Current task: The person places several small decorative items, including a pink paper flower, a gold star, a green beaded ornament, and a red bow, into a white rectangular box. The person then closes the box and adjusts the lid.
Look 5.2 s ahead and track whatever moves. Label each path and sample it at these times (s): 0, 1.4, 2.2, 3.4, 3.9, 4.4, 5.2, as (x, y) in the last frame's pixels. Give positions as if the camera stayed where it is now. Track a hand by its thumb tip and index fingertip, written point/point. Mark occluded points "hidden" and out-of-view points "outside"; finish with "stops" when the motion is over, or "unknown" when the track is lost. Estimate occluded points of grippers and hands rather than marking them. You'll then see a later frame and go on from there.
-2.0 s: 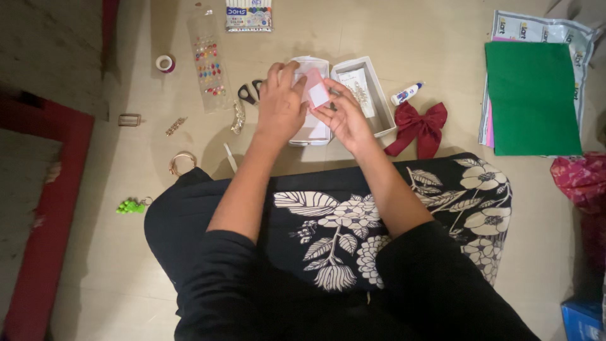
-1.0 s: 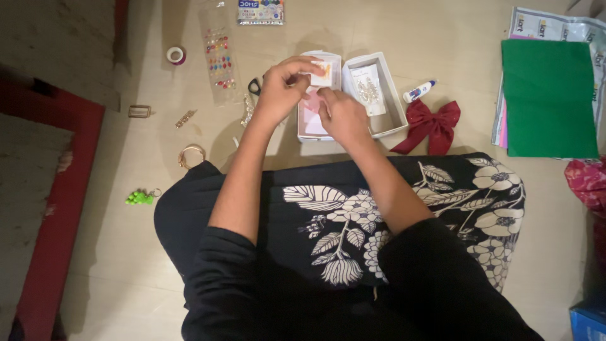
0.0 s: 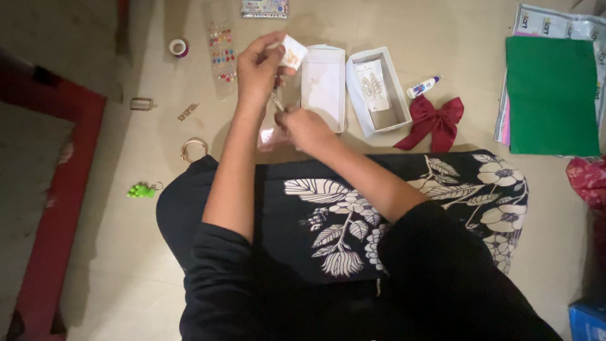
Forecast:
small pink plastic case: (272, 136) hidden (275, 139) (275, 139) (275, 139) (290, 96) (328, 84)
white card with gold jewelry: (293, 53) (332, 73) (332, 80) (328, 83) (328, 88) (325, 85) (333, 80)
left hand: (280, 51)/(283, 36) (326, 81)/(329, 80) (335, 85)/(330, 90) (331, 83)/(331, 81) (295, 106)/(281, 101) (269, 99)/(273, 94) (305, 88)/(306, 89)
right hand: (287, 128)/(281, 121) (340, 84)/(347, 57) (340, 89)/(348, 64) (344, 89)/(342, 78) (339, 91)/(339, 81) (339, 88)/(338, 80) (345, 84)/(345, 83)

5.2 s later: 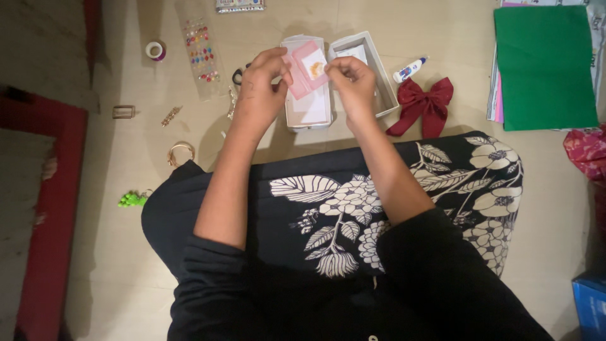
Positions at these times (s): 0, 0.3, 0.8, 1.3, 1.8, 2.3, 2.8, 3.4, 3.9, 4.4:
small pink plastic case: (305, 72) (305, 73) (305, 68) (304, 74) (310, 70) (313, 74) (330, 88) (370, 106) (364, 110) hidden
left hand: (286, 78)/(286, 78) (286, 82)/(287, 82) (308, 77)/(291, 41) (298, 74)/(286, 57) (305, 76)/(292, 51) (307, 76)/(300, 65) (317, 87)/(313, 80) (341, 121)/(355, 108) (340, 124)/(356, 109) (323, 116)/(313, 73)
right hand: (328, 70)/(328, 68) (327, 72)/(332, 71) (323, 72)/(324, 64) (316, 76)/(326, 48) (324, 72)/(334, 60) (325, 73)/(330, 62) (339, 82)/(341, 73) (377, 94)/(375, 91) (362, 108)/(371, 103) (349, 94)/(348, 62)

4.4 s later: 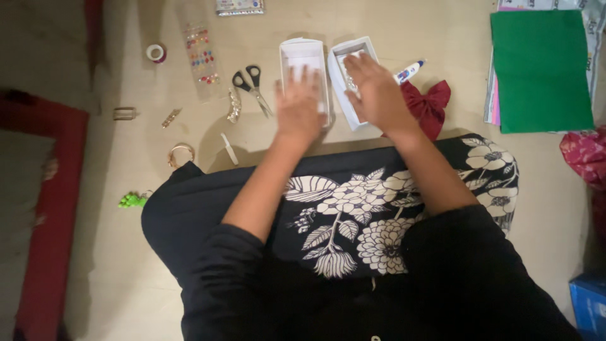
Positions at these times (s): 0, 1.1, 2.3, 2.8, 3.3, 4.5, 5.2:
silver pearl hair clip: (234, 105) (284, 83) (312, 67) (311, 71) (357, 70) (361, 96) (361, 95)
left hand: (322, 116)/(312, 74) (281, 91)/(281, 82) (297, 75)/(296, 67) (292, 67)/(297, 64) (328, 76)/(335, 60) (341, 106)/(352, 98) (342, 107)/(352, 98)
right hand: (348, 95)/(347, 63) (294, 86)/(284, 59) (308, 71)/(317, 52) (327, 63)/(319, 52) (375, 57)/(380, 45) (376, 90)/(370, 87) (370, 83)/(364, 84)

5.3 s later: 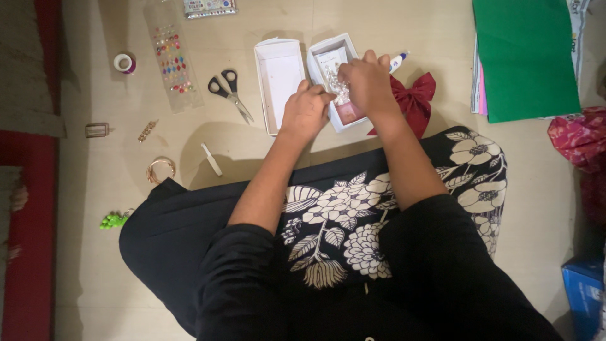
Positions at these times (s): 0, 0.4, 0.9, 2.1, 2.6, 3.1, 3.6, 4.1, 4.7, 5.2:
silver pearl hair clip: (341, 95) (343, 97) (346, 89) (354, 87) stops
green beaded keychain: (114, 221) (114, 221) (114, 221) (114, 221) (71, 226) (83, 160) (131, 139) (215, 119) hidden hidden
gold bangle: (161, 170) (161, 170) (161, 170) hidden hidden hidden hidden (232, 128) (240, 139) (254, 129)
gold rectangular hair clip: (97, 130) (97, 130) (97, 130) (97, 130) (97, 130) (63, 130) (139, 116) (229, 92) (234, 104) (234, 104)
white box lid: (281, 84) (281, 84) (281, 84) (281, 84) (281, 84) (281, 84) (281, 84) (281, 84) (298, 90) (293, 86)
left hand: (323, 108)/(333, 99) (324, 107)/(334, 97) (295, 80)/(305, 73) (219, 78)/(185, 50) (198, 67)/(158, 36) (196, 69)/(171, 48) (181, 64)/(156, 46) (202, 95)/(187, 83) (213, 121)/(205, 117) (242, 142)/(233, 141)
right hand: (350, 82)/(343, 84) (354, 94)/(342, 92) (352, 76)/(338, 70) (184, 184)/(158, 190) (147, 180)/(115, 174) (102, 160)/(73, 140) (166, 155)/(143, 126) (225, 130)/(223, 99) (265, 132)/(267, 125) (251, 137)/(250, 132)

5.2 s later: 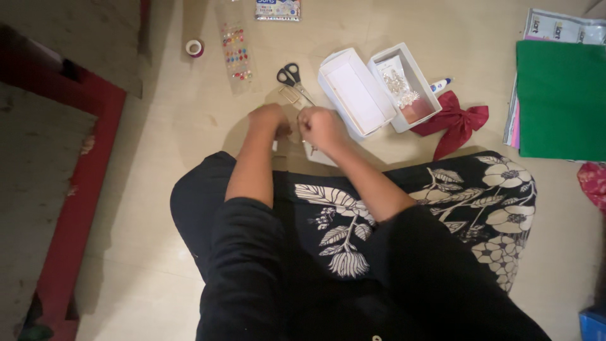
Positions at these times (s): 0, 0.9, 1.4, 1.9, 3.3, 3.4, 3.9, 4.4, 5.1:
gold bangle: (309, 119) (365, 90) (373, 98) (383, 97) (417, 71) (410, 77) (399, 82) (391, 86) (392, 89)
white rectangular box: (403, 87) (403, 87) (403, 87) (403, 87) (403, 87) (403, 87) (393, 90) (388, 90) (393, 88)
left hand: (289, 133)/(280, 131) (357, 111)/(366, 106) (365, 114)/(380, 108) (362, 124)/(376, 110) (401, 106)/(395, 105) (408, 112)/(408, 103) (394, 106)/(384, 110) (381, 96)/(382, 91) (381, 96)/(382, 89)
right hand: (302, 127)/(301, 123) (357, 100)/(355, 80) (377, 83)/(368, 83) (398, 69)/(378, 82) (428, 72)/(429, 67) (424, 74)/(424, 69) (409, 77)/(411, 75) (401, 81)/(401, 82) (400, 88)/(403, 83)

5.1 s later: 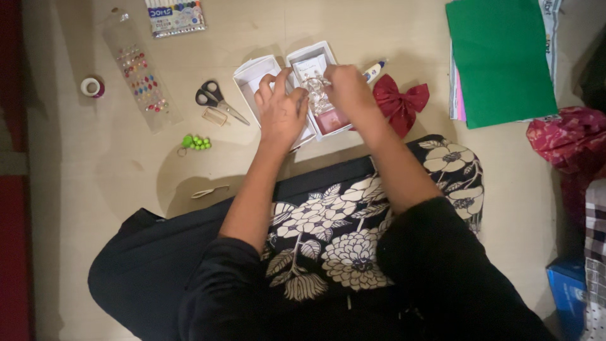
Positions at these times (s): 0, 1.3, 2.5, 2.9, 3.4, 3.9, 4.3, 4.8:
gold star hair clip: hidden hidden (239, 120) (237, 107) (243, 93) (244, 92) (267, 94) (253, 94)
left hand: (306, 102)/(305, 94) (311, 104)/(313, 91) (223, 109)/(227, 103) (229, 100)/(232, 101) (236, 98)/(241, 93) (228, 97)/(238, 91) (249, 100)/(255, 96) (240, 97)/(247, 92)
right hand: (325, 88)/(328, 82) (330, 108)/(329, 99) (249, 125)/(253, 121) (258, 105)/(253, 98) (267, 89)/(266, 79) (268, 85)/(268, 77) (255, 94)/(260, 83) (272, 82)/(259, 82)

